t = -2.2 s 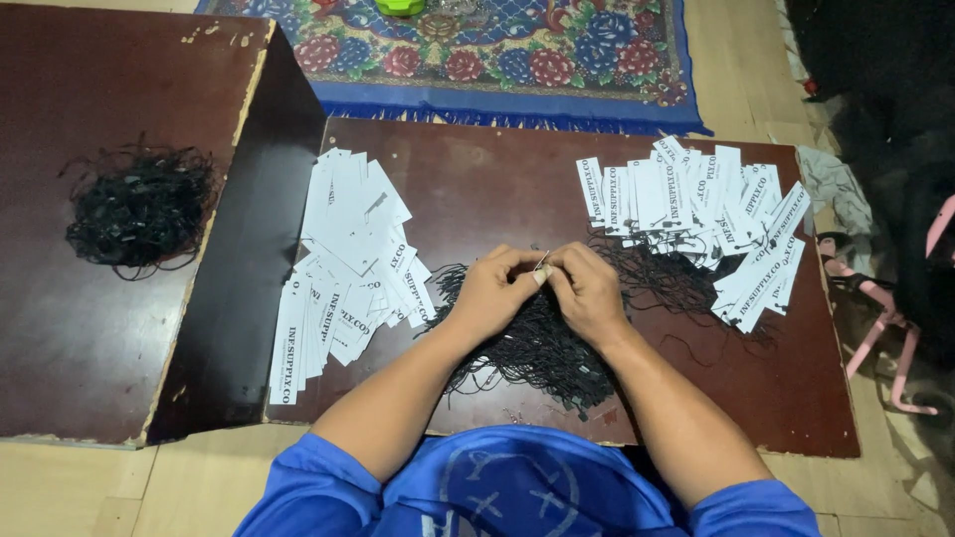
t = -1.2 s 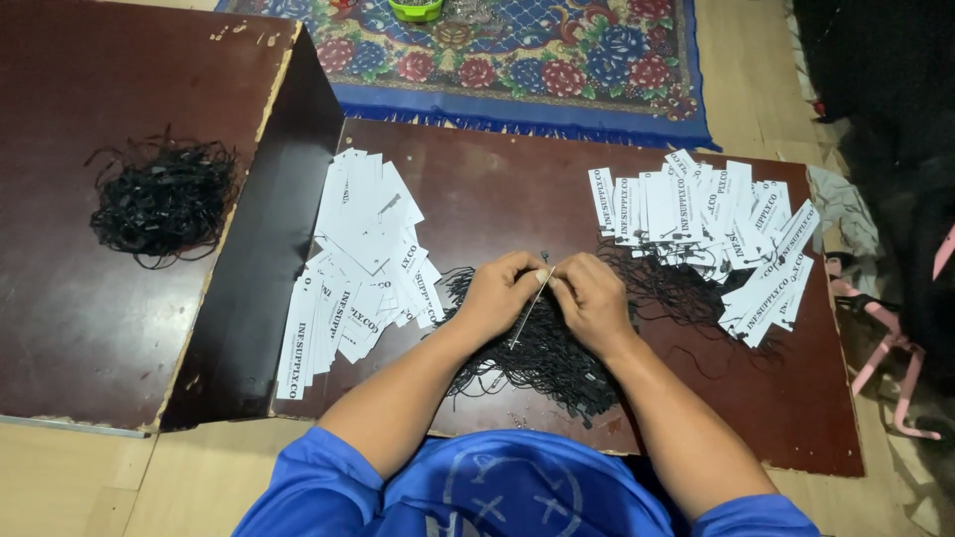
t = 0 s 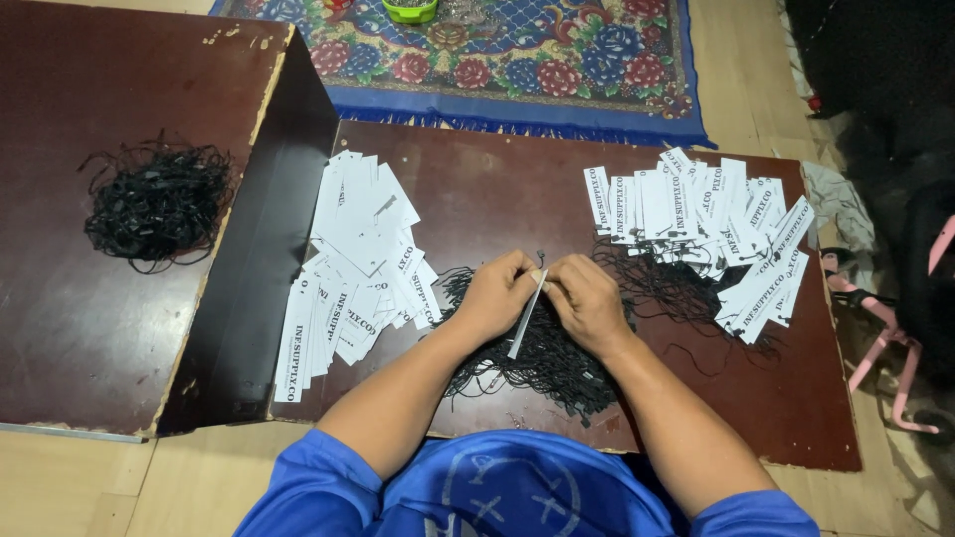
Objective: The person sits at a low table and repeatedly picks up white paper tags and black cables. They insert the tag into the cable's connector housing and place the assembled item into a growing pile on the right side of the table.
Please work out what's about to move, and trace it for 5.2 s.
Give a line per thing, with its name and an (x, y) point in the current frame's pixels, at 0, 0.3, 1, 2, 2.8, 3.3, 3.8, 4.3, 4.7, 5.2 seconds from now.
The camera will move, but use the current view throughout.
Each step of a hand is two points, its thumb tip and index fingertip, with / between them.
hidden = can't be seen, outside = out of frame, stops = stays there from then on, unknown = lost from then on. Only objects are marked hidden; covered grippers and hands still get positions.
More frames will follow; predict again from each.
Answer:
white paper tag: (527, 315) (525, 315) (524, 314) (521, 314) (536, 262) (546, 254) (544, 256) (556, 247) (627, 206) (725, 185)
black cord with connector: (542, 261) (541, 261) (540, 260) (539, 261) (514, 271) (540, 278) (545, 280) (532, 259) (563, 252) (702, 256)
left hand: (535, 276)/(534, 280) (536, 275)/(535, 279) (536, 276)/(536, 279) (532, 273)/(533, 280) (474, 220)/(472, 225) (534, 283)/(534, 265) (547, 290)/(541, 277) (502, 245)/(509, 249) (517, 261)/(521, 259) (513, 255)/(519, 255)
right hand: (545, 279)/(546, 283) (544, 279)/(545, 283) (544, 279)/(546, 283) (541, 284)/(536, 274) (555, 274)/(556, 278) (560, 268)/(561, 273) (560, 272)/(561, 276) (568, 264)/(566, 272) (621, 237)/(615, 244) (716, 227)/(737, 209)

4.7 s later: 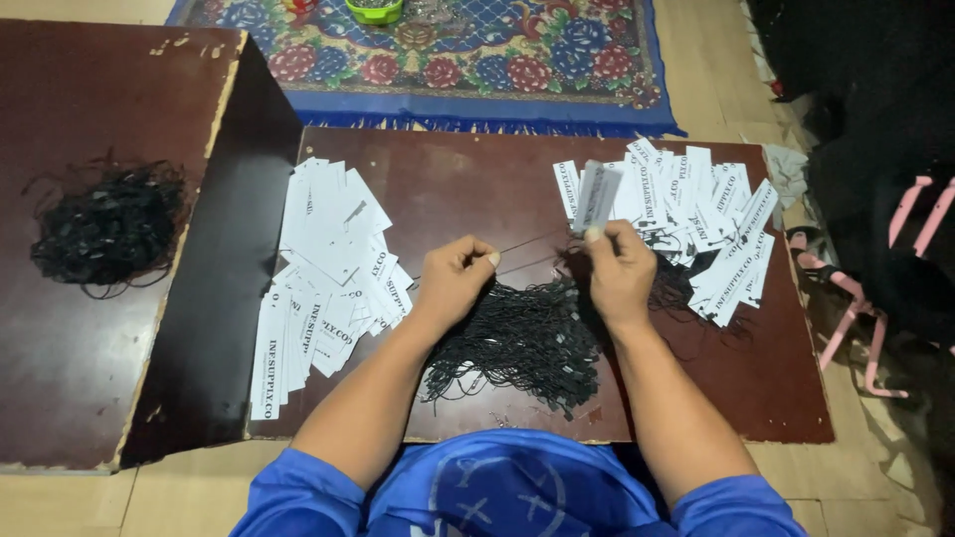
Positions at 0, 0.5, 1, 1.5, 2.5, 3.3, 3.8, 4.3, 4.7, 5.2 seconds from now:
white paper tag: (597, 198) (690, 173) (727, 194) hidden hidden hidden hidden hidden hidden hidden
black cord with connector: (537, 248) (672, 244) hidden hidden hidden hidden hidden hidden hidden hidden
left hand: (492, 260)/(496, 257) (487, 254)/(494, 254) (467, 241)/(476, 239) (491, 257)/(498, 255) (517, 284)/(522, 273) (509, 288)/(505, 286) (509, 290)/(505, 287) (508, 291)/(504, 290) (508, 287)/(505, 286) (509, 285)/(509, 279)
right hand: (593, 230)/(588, 237) (684, 215)/(703, 196) (710, 225)/(715, 218) (654, 220)/(645, 215) (552, 280)/(565, 280) (559, 261)/(550, 259) (549, 277)/(558, 276) (566, 268)/(563, 264) (546, 281)/(552, 277) (559, 269)/(567, 273)

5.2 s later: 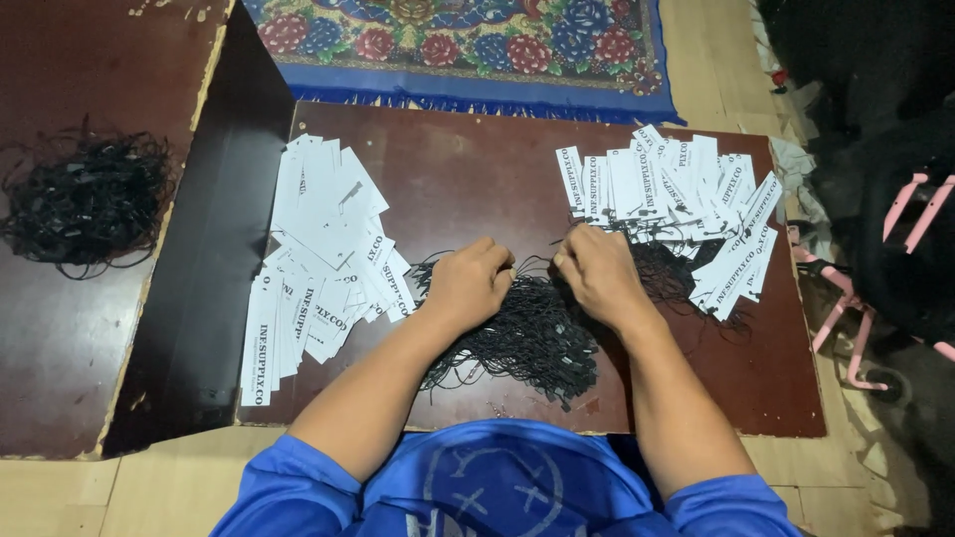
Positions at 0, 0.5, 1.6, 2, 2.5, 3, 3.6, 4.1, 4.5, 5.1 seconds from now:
black cord with connector: (534, 260) (531, 255) (518, 239) (517, 238) (515, 239) (525, 272) stops
left hand: (508, 273)/(509, 267) (505, 252)/(505, 255) (479, 230)/(477, 233) (472, 226)/(474, 222) (476, 226)/(483, 217) (517, 262)/(531, 241) (523, 267)/(538, 245) (522, 267)/(534, 242) (416, 205)/(408, 185) (308, 247)/(328, 233)
right hand: (559, 258)/(567, 262) (560, 252)/(551, 248) (556, 247)/(556, 255) (557, 247)/(558, 257) (553, 253)/(549, 249) (520, 277)/(521, 266) (522, 271)/(524, 275) (521, 271)/(525, 274) (534, 260)/(532, 263) (531, 259)/(532, 263)

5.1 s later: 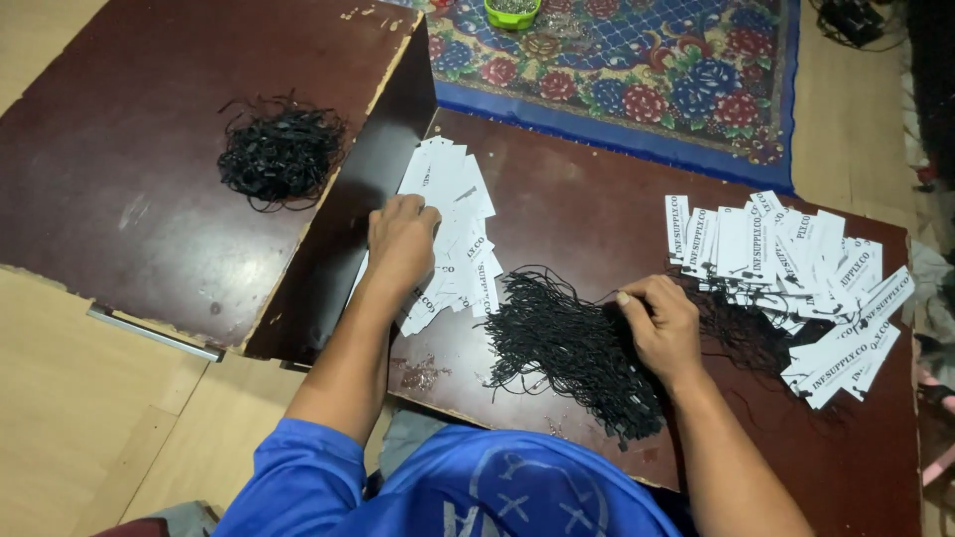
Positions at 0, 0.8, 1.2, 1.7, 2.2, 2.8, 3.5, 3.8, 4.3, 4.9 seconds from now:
white paper tag: hidden hidden (479, 208) (562, 253) (568, 268) (584, 278) (599, 303) (595, 312) (578, 329) (587, 334)
left hand: (416, 235)/(435, 226) (438, 243)/(430, 233) (476, 212)/(465, 212) (569, 238)/(564, 239) (570, 239)/(597, 249) (603, 294)/(585, 268) (602, 293)/(625, 285) (609, 301)/(623, 285) (603, 291)/(605, 296) (602, 292)/(599, 298)

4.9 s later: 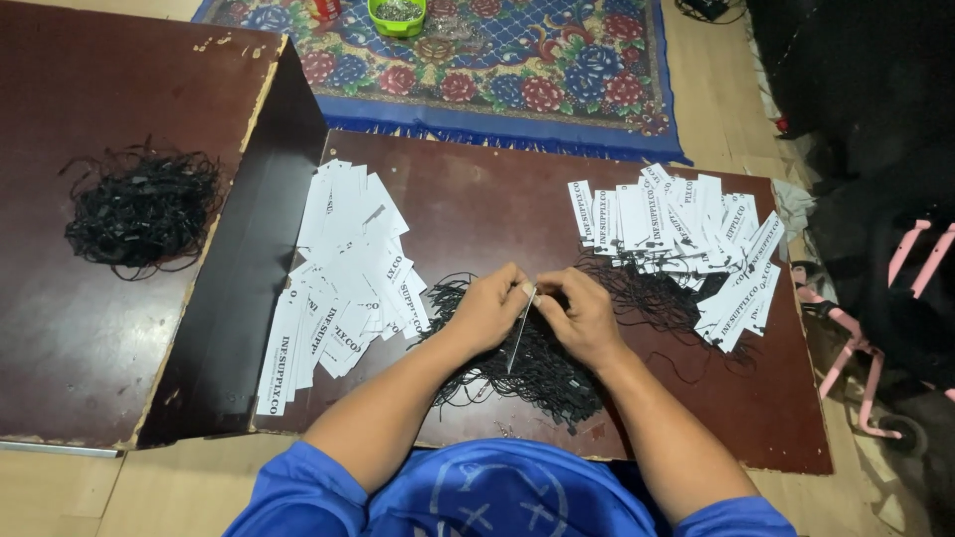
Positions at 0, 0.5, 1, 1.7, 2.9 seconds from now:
black cord with connector: (533, 285) (527, 286) (516, 266) (516, 262) (528, 272)
white paper tag: (521, 331) (522, 332) (509, 321) (510, 306) (552, 247)
left hand: (527, 288)/(526, 294) (516, 279)/(523, 285) (500, 260)/(498, 264) (493, 253)/(490, 258) (515, 272)/(509, 281)
right hand: (537, 293)/(534, 284) (538, 297)/(535, 293) (540, 296)/(539, 299) (539, 302)/(540, 303) (553, 276)/(553, 275)

